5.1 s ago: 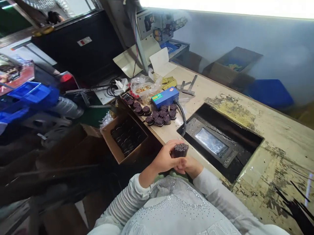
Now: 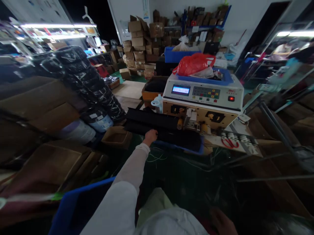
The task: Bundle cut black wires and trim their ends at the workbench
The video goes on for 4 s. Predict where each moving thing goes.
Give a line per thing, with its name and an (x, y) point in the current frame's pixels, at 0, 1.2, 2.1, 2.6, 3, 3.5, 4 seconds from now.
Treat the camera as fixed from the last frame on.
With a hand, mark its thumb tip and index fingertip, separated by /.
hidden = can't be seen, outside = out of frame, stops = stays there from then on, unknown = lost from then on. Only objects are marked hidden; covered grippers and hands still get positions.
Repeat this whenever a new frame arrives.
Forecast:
left hand: (157, 136)/(158, 134) (171, 126)/(171, 130) (186, 138)/(187, 135) (156, 126)/(160, 129) (161, 127)/(166, 131) (162, 127)/(161, 125) unknown
right hand: (207, 205)/(205, 203) (182, 159)/(182, 160) (189, 169)/(189, 170) (175, 142)/(177, 136) (172, 142)/(175, 136) (179, 145)/(182, 137) outside

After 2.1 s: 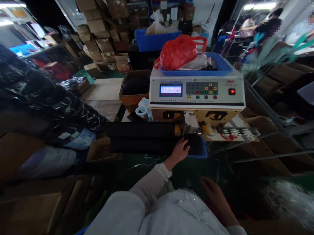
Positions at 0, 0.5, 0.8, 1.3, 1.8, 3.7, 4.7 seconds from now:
left hand: (189, 146)/(189, 142) (150, 139)/(156, 141) (157, 139)/(163, 141) (159, 142)/(156, 137) unknown
right hand: (201, 182)/(199, 180) (177, 151)/(177, 143) (173, 152)/(174, 142) (183, 156)/(183, 145) outside unknown

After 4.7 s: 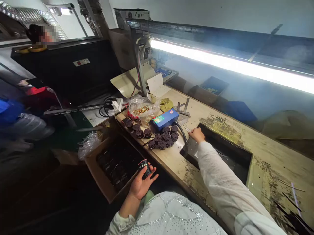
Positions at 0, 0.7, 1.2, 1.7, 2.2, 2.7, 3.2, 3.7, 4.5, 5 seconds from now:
banded bundle of short black wires: (145, 168) (161, 165) (162, 169) (165, 169) (170, 170) (168, 169) (165, 166) (170, 164) (182, 175) (186, 163)
flat metal scraper strip: (184, 129) (209, 154) (205, 152) (219, 162) (229, 169) (190, 121) (186, 119) stops
left hand: (146, 166)/(148, 164) (163, 164)/(165, 162) (164, 168)/(166, 166) (167, 169)/(168, 166) (178, 176)/(175, 171) (178, 175)/(174, 169) (170, 163)/(170, 160) (177, 163)/(178, 160) (190, 188)/(187, 170) (185, 177)/(183, 158)
right hand: (189, 132)/(191, 133) (215, 153)/(212, 153) (209, 151)/(207, 150) (224, 161)/(222, 160) (234, 166)/(231, 165) (198, 127)/(197, 124) (177, 163)/(174, 159) (172, 176)/(170, 176) (183, 187)/(177, 169) (191, 159)/(189, 161)

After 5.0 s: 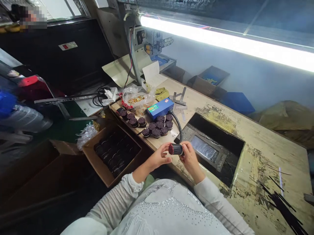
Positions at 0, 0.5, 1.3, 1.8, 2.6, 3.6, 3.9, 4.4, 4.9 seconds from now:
banded bundle of short black wires: (176, 149) (166, 150) (169, 150) (169, 150) (169, 149) (172, 145) (175, 145) (203, 145) (198, 142)
left hand: (174, 161)/(175, 145) (176, 152)/(174, 149) (174, 156)/(174, 146) (173, 155)/(174, 145) (175, 157)/(174, 146) (178, 142)/(179, 140) (180, 143)/(181, 141) (175, 149)/(175, 145) (172, 149)/(173, 147)
right hand: (181, 145)/(180, 148) (179, 149)/(177, 148) (170, 146)/(169, 145) (168, 147)/(168, 145) (172, 145)/(169, 145) (181, 146)/(178, 144) (183, 145)/(180, 146) (206, 143)/(206, 146) (199, 139)/(200, 140)

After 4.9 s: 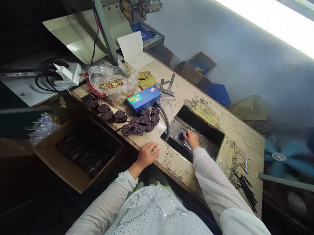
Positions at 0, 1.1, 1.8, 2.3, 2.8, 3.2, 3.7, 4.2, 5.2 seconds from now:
banded bundle of short black wires: (184, 136) (182, 134) (208, 146) (167, 155) (163, 145) (171, 145) (191, 141) (191, 139) (218, 149)
left hand: (158, 149)/(158, 146) (159, 149)/(158, 147) (162, 151)/(162, 145) (173, 173)/(179, 156) (170, 145)/(170, 141) (176, 146)/(174, 142) (161, 149)/(162, 143) stops
right hand: (184, 134)/(186, 134) (183, 133)/(184, 132) (213, 141)/(214, 147) (165, 149)/(164, 159) (171, 148)/(169, 145) (180, 145)/(177, 146) (193, 139)/(193, 139) (191, 137)/(193, 137) (223, 143)/(222, 146)

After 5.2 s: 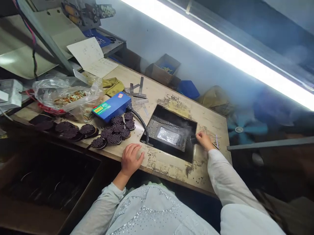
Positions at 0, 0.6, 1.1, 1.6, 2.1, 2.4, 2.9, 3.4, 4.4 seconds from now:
banded bundle of short black wires: (194, 138) (194, 138) (193, 140) (148, 152) (144, 168) (145, 171) (145, 167) (141, 161) (145, 170)
left hand: (142, 152)/(142, 147) (142, 152)/(142, 147) (143, 153)/(143, 148) (157, 154)/(159, 147) (155, 172)/(154, 158) (156, 175)/(158, 162) (156, 170)/(154, 165) (153, 161)/(149, 152) (157, 174)/(157, 168)
right hand: (197, 132)/(197, 135) (197, 134)/(196, 136) (195, 135)/(196, 137) (158, 150)/(156, 149) (152, 171)/(148, 161) (153, 173)/(148, 167) (154, 165)/(152, 161) (143, 171)/(149, 160) (148, 180)/(149, 169)

